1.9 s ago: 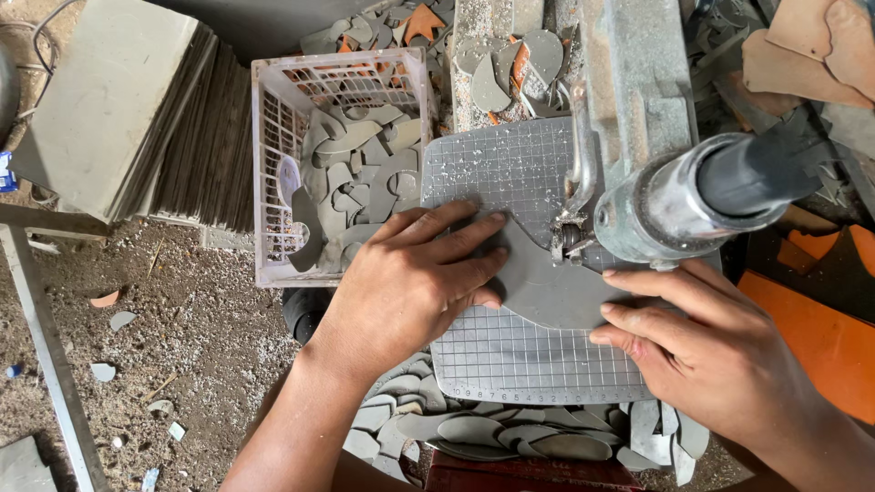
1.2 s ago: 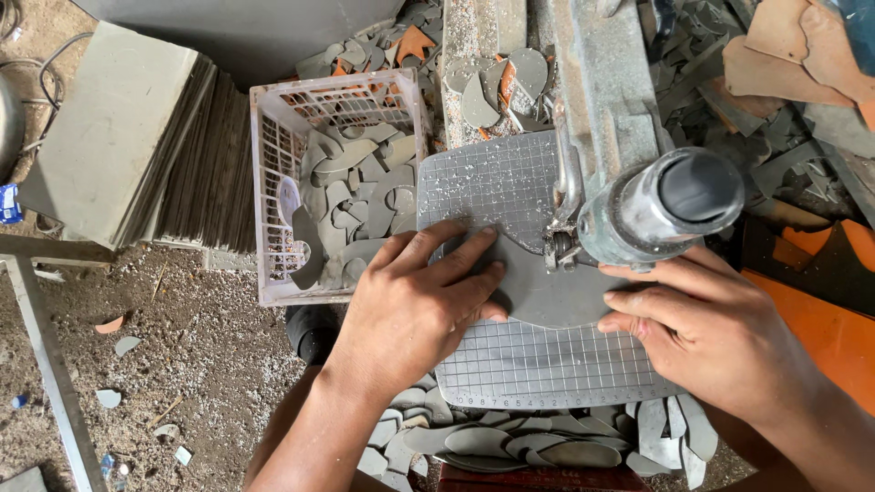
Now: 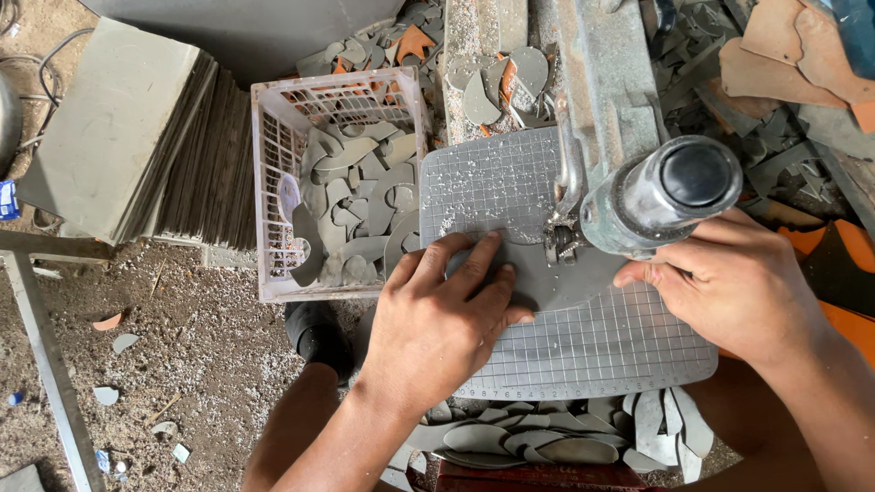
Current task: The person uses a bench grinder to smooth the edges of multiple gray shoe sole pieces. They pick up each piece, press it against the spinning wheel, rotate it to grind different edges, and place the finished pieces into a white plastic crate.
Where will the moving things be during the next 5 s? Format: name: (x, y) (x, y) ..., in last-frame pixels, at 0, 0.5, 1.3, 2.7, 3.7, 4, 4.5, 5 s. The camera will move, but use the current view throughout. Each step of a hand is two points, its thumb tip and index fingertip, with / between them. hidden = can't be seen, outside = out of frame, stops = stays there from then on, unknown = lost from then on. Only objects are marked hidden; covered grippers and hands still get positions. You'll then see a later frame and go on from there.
gray curved sole piece: (554, 277) (559, 276) (564, 266) (554, 263) (549, 236) (543, 228) (537, 224) (538, 221)
left hand: (528, 320)/(500, 278) (545, 319)/(521, 282) (575, 306)/(548, 279) (549, 347)/(522, 324) (592, 336)/(553, 323) (602, 329)/(558, 319) (610, 315)/(559, 314) (577, 339)/(549, 284)
right hand: (643, 266)/(637, 264) (647, 237)/(643, 230) (654, 176)/(673, 178) (587, 308)/(604, 265) (604, 295)/(607, 251) (607, 296)/(609, 258) (618, 299)/(614, 263) (586, 329)/(602, 283)

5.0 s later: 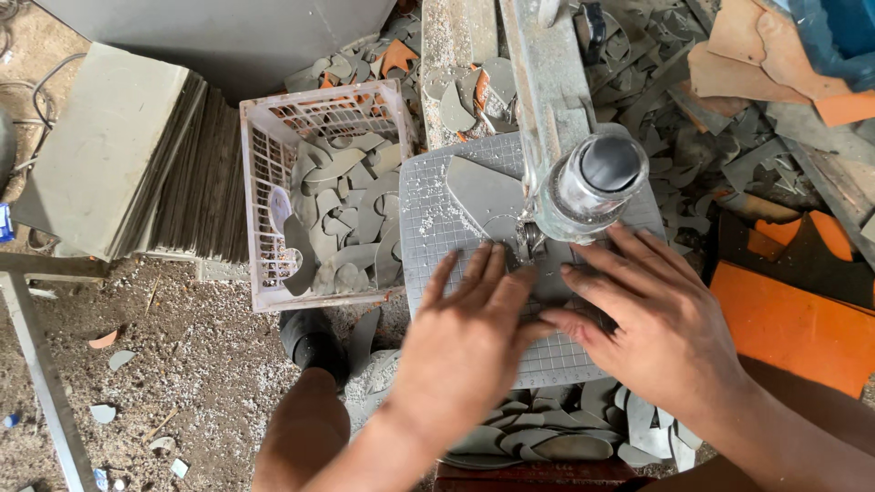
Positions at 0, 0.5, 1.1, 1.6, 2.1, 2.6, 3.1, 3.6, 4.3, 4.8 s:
gray curved sole piece: (509, 216) (500, 213) (497, 209) (493, 203) (490, 199) (481, 196) (477, 194) (473, 193) (342, 150) (370, 171)
left hand: (548, 325)/(521, 275) (498, 298)/(498, 265) (501, 293)/(497, 266) (499, 292)/(497, 258) (497, 289)/(497, 252) (496, 285)/(494, 248) (496, 283)/(491, 244) (495, 272)/(488, 239) (312, 202)/(225, 148) (302, 285)/(277, 267)
right hand: (559, 317)/(571, 273) (558, 294)/(574, 261) (565, 282)/(573, 254) (563, 275)/(571, 247) (563, 263)/(566, 236) (566, 254)/(568, 237) (574, 246)/(563, 233) (575, 237)/(570, 223) (692, 212)/(702, 197) (494, 400)/(492, 386)

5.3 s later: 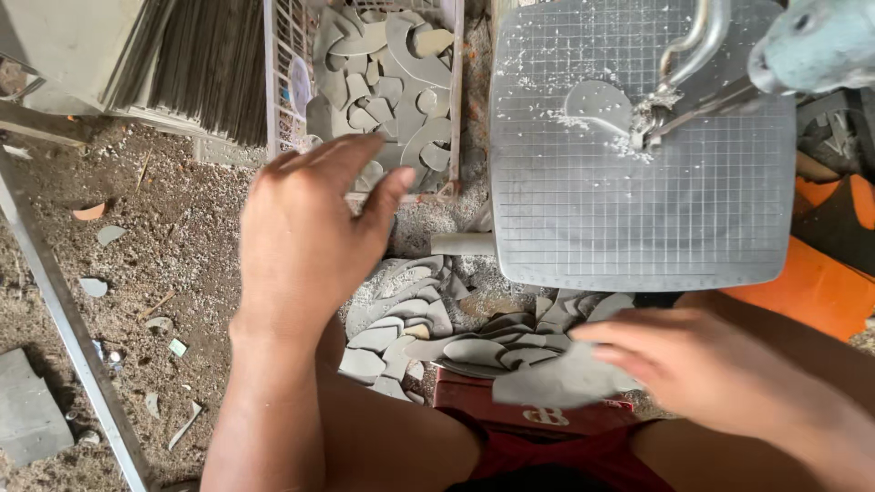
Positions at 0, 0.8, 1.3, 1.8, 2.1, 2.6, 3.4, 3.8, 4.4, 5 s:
gray curved sole piece: (563, 379) (700, 227) (653, 190) (649, 186) (648, 185) (645, 182) (642, 176) (651, 165) (650, 163) (643, 165)
left hand: (410, 173)/(378, 144) (575, 263)/(573, 227) (603, 246)/(593, 213) (613, 233)/(602, 203) (611, 231)/(600, 200) (593, 215)/(592, 187) (571, 186)/(569, 140) (576, 159)/(560, 113) (574, 140)/(555, 96) (576, 135)/(567, 106)
right hand: (635, 370)/(594, 335) (799, 188)/(791, 153) (708, 214)/(693, 158) (722, 198)/(721, 182) (724, 193)/(734, 167) (714, 201)/(714, 155) (693, 213)/(708, 168) (674, 221)/(701, 176) (665, 220)/(702, 180) (655, 236)/(685, 174)

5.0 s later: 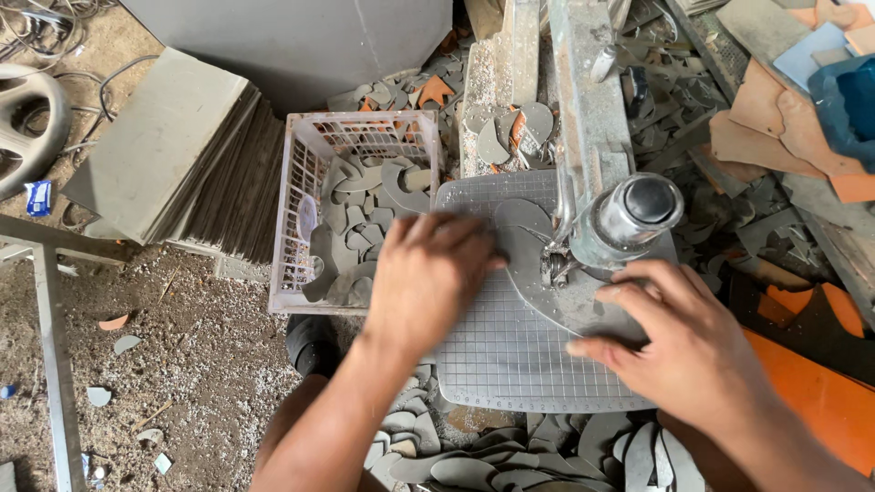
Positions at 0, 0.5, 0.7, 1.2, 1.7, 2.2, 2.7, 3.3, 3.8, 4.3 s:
left hand: (502, 270)/(495, 246) (551, 347)/(511, 276) (547, 336)/(510, 268) (545, 321)/(508, 255) (531, 301)/(516, 241) (527, 281)/(521, 224) (521, 276)/(502, 224) (585, 358)/(537, 341) (576, 345)/(532, 325) (559, 338)/(524, 317)
right hand: (579, 354)/(601, 300) (652, 343)/(626, 330) (635, 356)/(616, 333) (608, 365)/(600, 336) (584, 367)/(585, 333) (564, 358)/(576, 326) (651, 264)/(648, 262) (607, 284)/(609, 253) (586, 282)/(612, 254) (587, 284)/(598, 253)

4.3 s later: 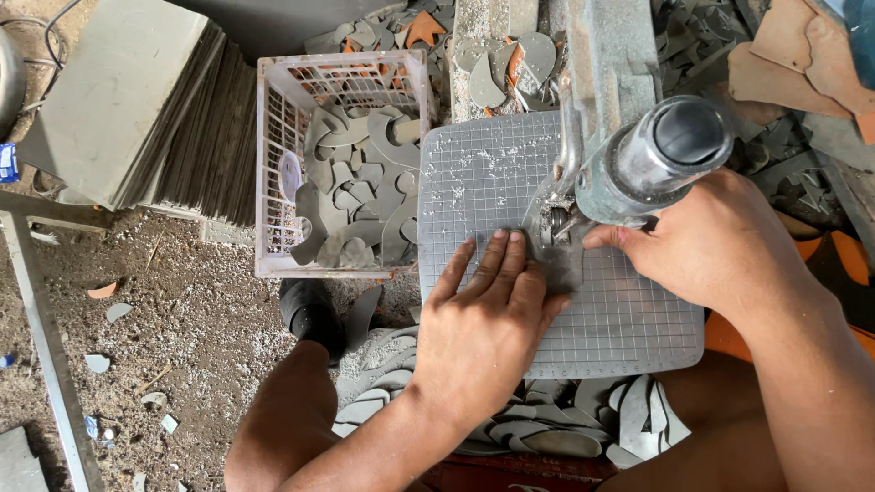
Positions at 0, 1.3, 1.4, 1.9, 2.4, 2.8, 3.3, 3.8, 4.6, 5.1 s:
gray curved sole piece: (551, 243) (544, 233) (543, 231) (535, 219) (534, 208) (530, 201) (528, 193) (505, 147) (339, 197) (339, 197)
left hand: (563, 301)/(524, 279) (542, 275)/(509, 231) (542, 271)/(509, 227) (534, 260)/(510, 225) (534, 249)/(512, 214) (534, 243)/(513, 211) (525, 238)/(527, 214) (521, 173)/(487, 139) (255, 214)/(247, 205) (269, 237)/(248, 227)
right hand: (592, 242)/(606, 208) (591, 225)/(616, 191) (594, 225)/(617, 194) (602, 227)/(647, 207) (600, 213)/(641, 184) (610, 210)/(657, 179) (621, 202)/(662, 171) (610, 215)/(610, 210) (536, 372)/(531, 364) (513, 370)/(504, 354)

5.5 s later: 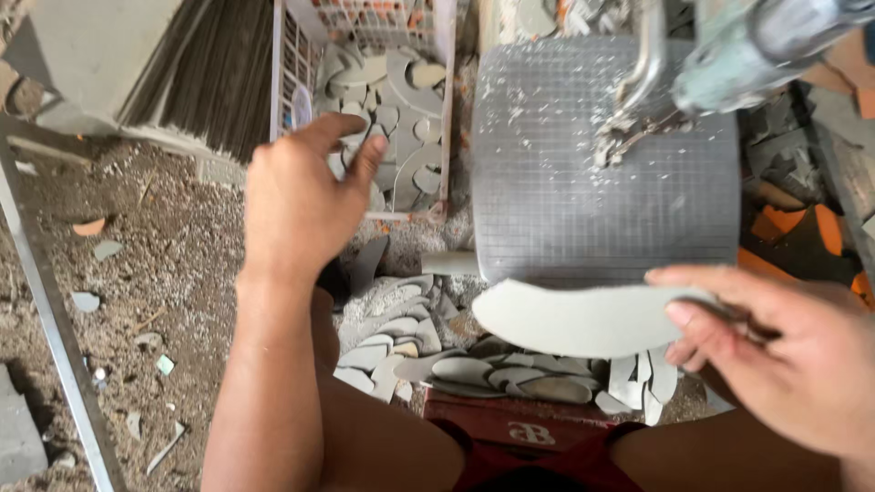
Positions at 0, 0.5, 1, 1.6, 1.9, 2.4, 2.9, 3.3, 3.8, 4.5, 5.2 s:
gray curved sole piece: (591, 320) (605, 237) (581, 202) (581, 196) (586, 200) (601, 203) (605, 198) (606, 197) (610, 196) (585, 204) (599, 194)
left hand: (379, 142)/(358, 129) (552, 271)/(546, 212) (539, 227)/(537, 149) (543, 214)/(538, 143) (545, 224)/(535, 154) (565, 233)/(540, 169) (583, 235)/(553, 175) (597, 230)/(565, 178) (617, 221)/(579, 183) (543, 256)/(539, 222) (582, 268)/(553, 245)
right hand: (672, 321)/(646, 281) (657, 240)/(659, 206) (642, 266)/(630, 235) (631, 265)/(628, 231) (652, 249)/(644, 228) (670, 221)/(680, 192) (677, 195)/(697, 167) (697, 151)/(691, 152) (708, 106)/(731, 115) (618, 271)/(636, 211) (629, 240)/(646, 187)

